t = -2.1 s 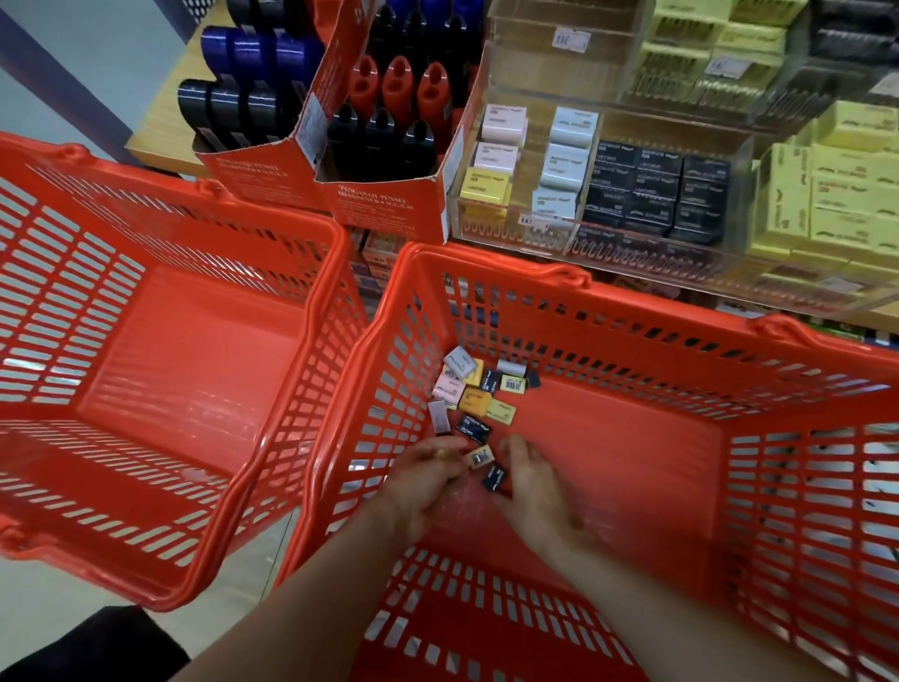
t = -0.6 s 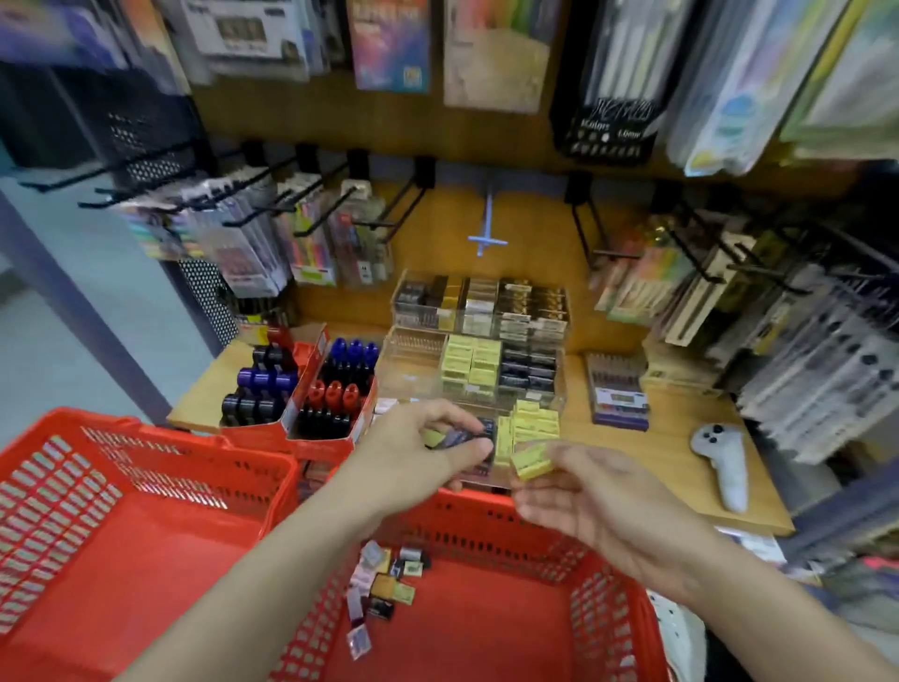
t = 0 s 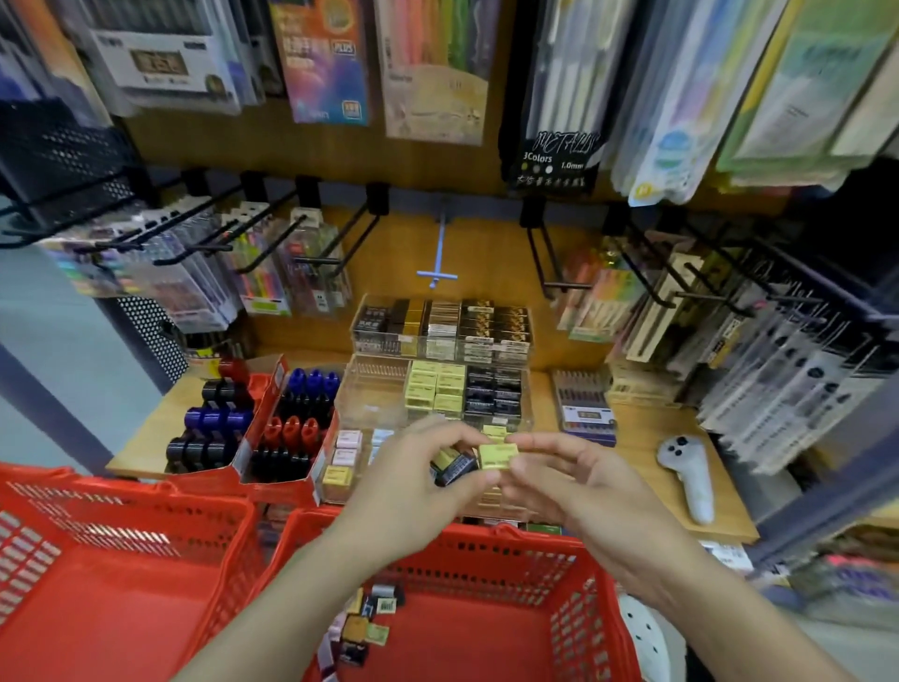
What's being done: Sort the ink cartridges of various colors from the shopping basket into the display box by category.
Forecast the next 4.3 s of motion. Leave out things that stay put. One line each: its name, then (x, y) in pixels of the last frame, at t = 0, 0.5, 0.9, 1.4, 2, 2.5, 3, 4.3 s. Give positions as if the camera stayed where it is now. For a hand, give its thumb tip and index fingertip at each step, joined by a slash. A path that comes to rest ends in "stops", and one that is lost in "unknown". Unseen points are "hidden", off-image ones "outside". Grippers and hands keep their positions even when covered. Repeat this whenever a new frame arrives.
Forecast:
yellow cartridge box: (497, 456) (538, 440) (516, 436) hidden hidden hidden hidden hidden
yellow cartridge box: (444, 458) (454, 459) (462, 459) (471, 459) (489, 430) (503, 442) (490, 448) hidden
black cartridge box: (455, 470) (459, 483) (456, 488) (479, 480) (447, 468) hidden hidden (442, 482)
left hand: (499, 469)/(498, 446) (486, 486)/(480, 462) (478, 486)/(468, 461) (509, 483)/(507, 424) (477, 468)/(470, 418) (462, 462)/(456, 450) (473, 481)/(473, 446) (500, 507)/(505, 441)
right hand: (512, 465)/(504, 441) (536, 444)/(548, 433) (515, 440)/(531, 431) (487, 454)/(483, 465) (480, 433)/(484, 429) (500, 446)/(506, 429) (495, 449)/(493, 439) (455, 455)/(478, 442)

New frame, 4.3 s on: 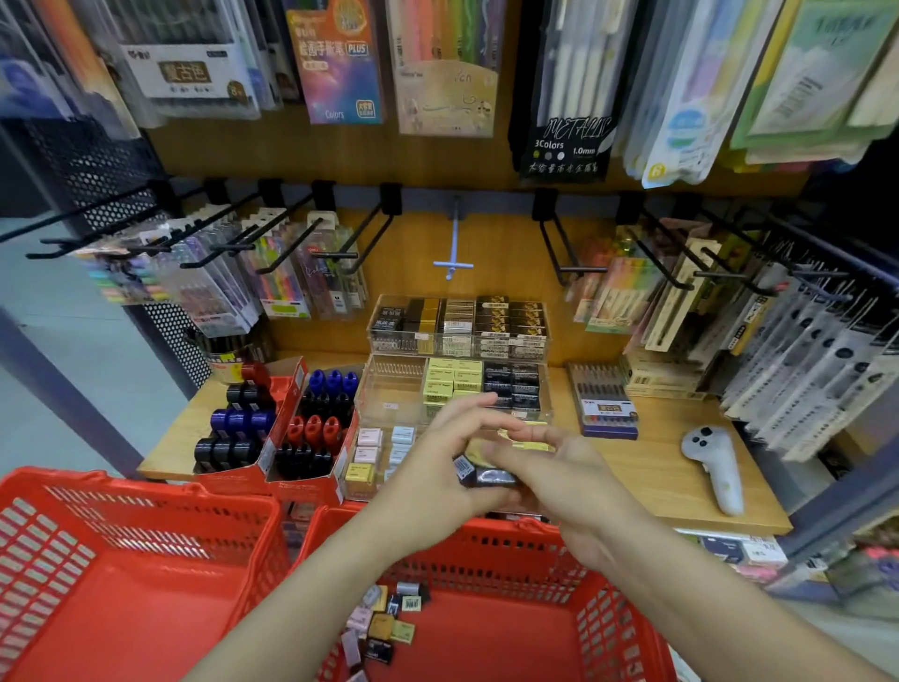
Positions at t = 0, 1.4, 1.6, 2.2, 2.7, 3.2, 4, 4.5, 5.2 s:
yellow cartridge box: (482, 454) (547, 447) (542, 444) hidden hidden hidden hidden hidden hidden
black cartridge box: (465, 470) hidden hidden (449, 483) (423, 462) (413, 438) (425, 458) hidden hidden
black cartridge box: (494, 477) hidden hidden hidden (435, 457) (469, 441) (475, 439) (483, 433) (476, 447)
left hand: (524, 492)/(527, 427) (493, 471)/(466, 438) (495, 479)/(475, 438) (465, 473)/(474, 437) (429, 420)/(449, 420) (412, 442)/(417, 420) (432, 470)/(427, 463) (430, 471)/(431, 472) (419, 467)/(427, 460)
right hand: (477, 443)/(500, 431) (549, 452)/(555, 433) (543, 449)/(550, 431) (492, 448)/(486, 434) (427, 478)/(424, 462) (462, 456)/(467, 427) (477, 434)/(475, 429) (487, 427)/(485, 425) (481, 444)/(479, 438)

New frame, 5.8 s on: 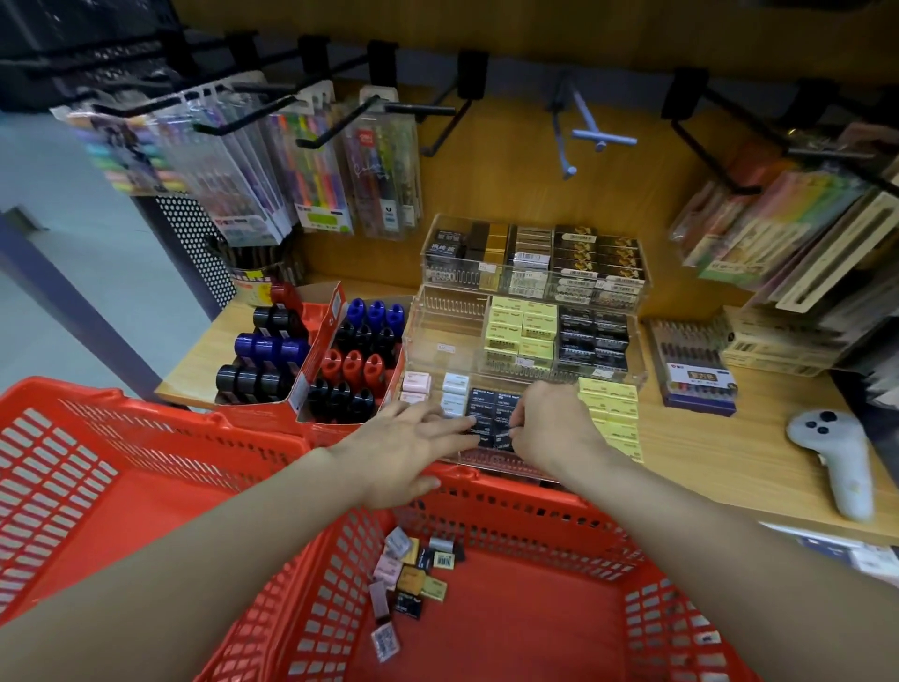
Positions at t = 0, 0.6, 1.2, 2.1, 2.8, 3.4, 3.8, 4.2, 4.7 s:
pink cartridge box: (385, 641) (385, 641) (385, 641) hidden (405, 639) hidden hidden hidden hidden
yellow-green cartridge box: (434, 589) (434, 589) (434, 589) (434, 589) (434, 589) (448, 600) (408, 627) (423, 625) (465, 582)
black cartridge box: (459, 553) (459, 553) (459, 553) (459, 553) (459, 553) (459, 553) (458, 552) (460, 560) (521, 539)
left hand: (445, 476)/(484, 432) (426, 475)/(485, 440) (475, 469)/(528, 433) (400, 674)/(403, 622) (418, 636)/(392, 626) (427, 622)/(416, 605) (407, 593)/(408, 588) (433, 594)/(432, 588) (510, 525)/(501, 549)
right hand: (516, 432)/(516, 422) (534, 416)/(520, 413) (577, 465)/(560, 426) (478, 633)/(468, 592) (470, 608)/(463, 584) (441, 616)/(444, 598) (454, 563)/(461, 560) (465, 557)/(463, 560) (516, 568)/(522, 544)

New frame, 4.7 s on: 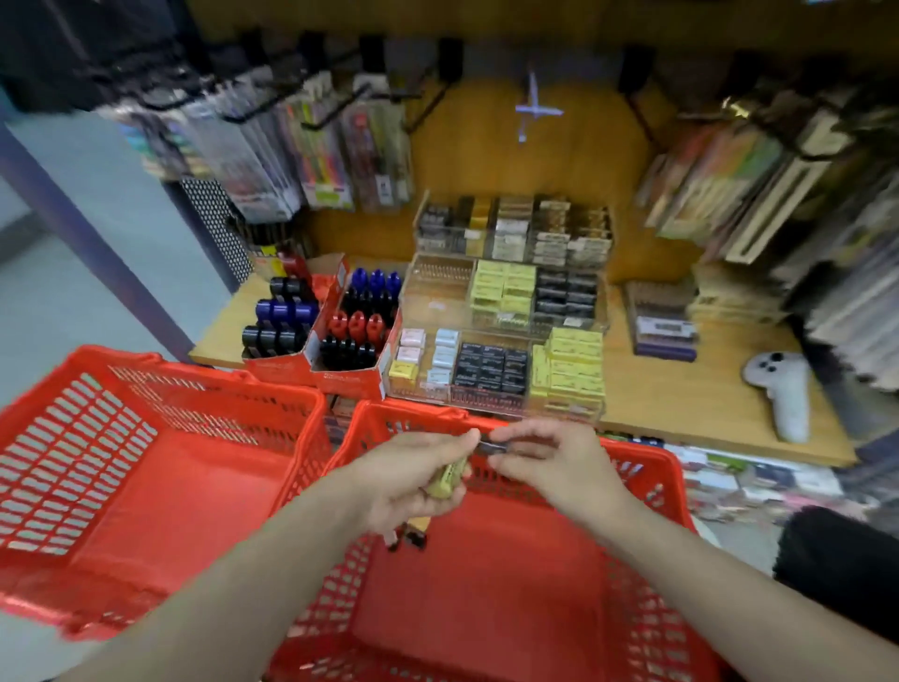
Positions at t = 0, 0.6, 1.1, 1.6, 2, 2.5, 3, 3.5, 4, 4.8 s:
pink cartridge box: hidden hidden hidden hidden hidden hidden (467, 379) (463, 332) (460, 296) (475, 277)
yellow-green cartridge box: (448, 478) (481, 405) (461, 377) (469, 377) (475, 378) (483, 378) (498, 353) (530, 329) (525, 294) hidden
black cartridge box: (492, 444) (527, 375) (513, 358) hidden hidden hidden hidden hidden hidden hidden
left hand: (482, 433)/(477, 455) (518, 375)/(517, 384) (504, 354)/(495, 362) (511, 377)/(481, 379) (505, 381)/(490, 381) (510, 348)/(506, 363) (505, 350)/(502, 342) (509, 314)/(511, 327) (483, 305)/(474, 285) (467, 287)/(478, 265)
right hand: (488, 465)/(490, 443) (523, 390)/(523, 356) (508, 367)/(507, 336) (575, 351)/(562, 346) (584, 357)/(568, 354) (569, 383)/(547, 362) (542, 360)/(534, 323) (532, 339)/(536, 318) (518, 295)/(524, 279) (471, 294)/(474, 260)

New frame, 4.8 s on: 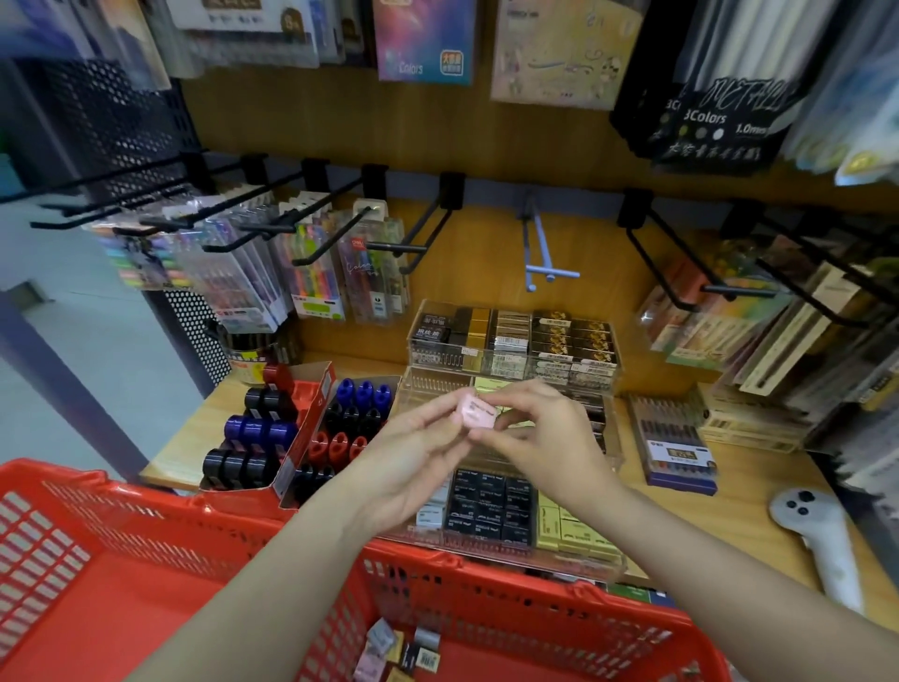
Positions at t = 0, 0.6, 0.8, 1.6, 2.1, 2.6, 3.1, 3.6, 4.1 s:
pink cartridge box: (476, 412) (427, 393) (416, 400) stops
orange-yellow cartridge box: (399, 676) (399, 676) (399, 676) (399, 676) (399, 676) (399, 676) outside outside outside
left hand: (467, 424)/(479, 396) (426, 503)/(397, 416) (412, 517)/(394, 418) (407, 499)/(399, 421) (377, 625)/(397, 604) outside outside outside outside
right hand: (472, 432)/(475, 391) (432, 400)/(432, 393) (425, 401)/(422, 397) (376, 427)/(410, 404) (484, 669)/(465, 649) outside/(413, 676) outside outside/(396, 665) outside/(409, 633)

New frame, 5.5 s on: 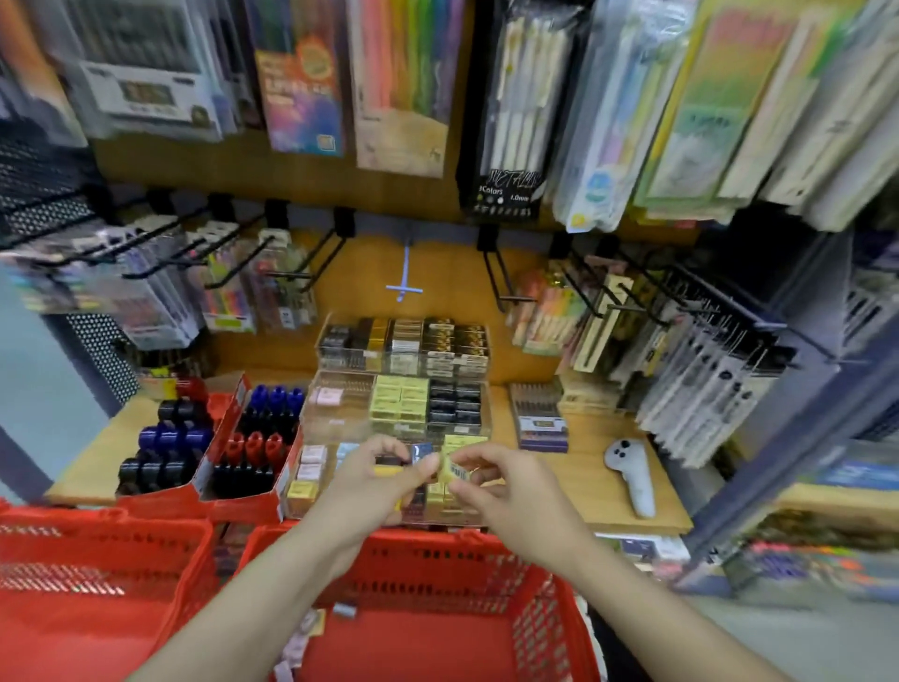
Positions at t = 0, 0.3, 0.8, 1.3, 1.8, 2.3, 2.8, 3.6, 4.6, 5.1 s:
orange-yellow cartridge box: (392, 474) hidden hidden hidden (420, 467) (438, 470) (430, 462) (434, 467) (404, 487) (378, 480)
yellow cartridge box with barcode: (458, 470) (471, 451) (469, 466) (456, 466) (455, 467) (455, 469) (469, 463) (479, 467) hidden hidden
black cartridge box: (421, 454) (418, 458) (423, 472) (425, 477) (488, 455) (500, 469) (499, 463) hidden (459, 445) (417, 446)
left hand: (436, 452)/(413, 459) (417, 451)/(413, 454) (419, 463)/(411, 465) (420, 463)/(411, 471) (447, 459)/(439, 455) (457, 477)/(455, 457) (461, 455)/(463, 463) (457, 473)/(446, 451) (441, 446)/(442, 451) (409, 452)/(405, 445)
right hand: (450, 478)/(447, 456) (461, 456)/(466, 438) (465, 471)/(468, 455) (450, 473)/(451, 450) (480, 465)/(483, 455) (470, 467)/(479, 465) (464, 462)/(472, 441) (470, 459)/(485, 436) (456, 458)/(451, 430) (414, 458)/(413, 433)

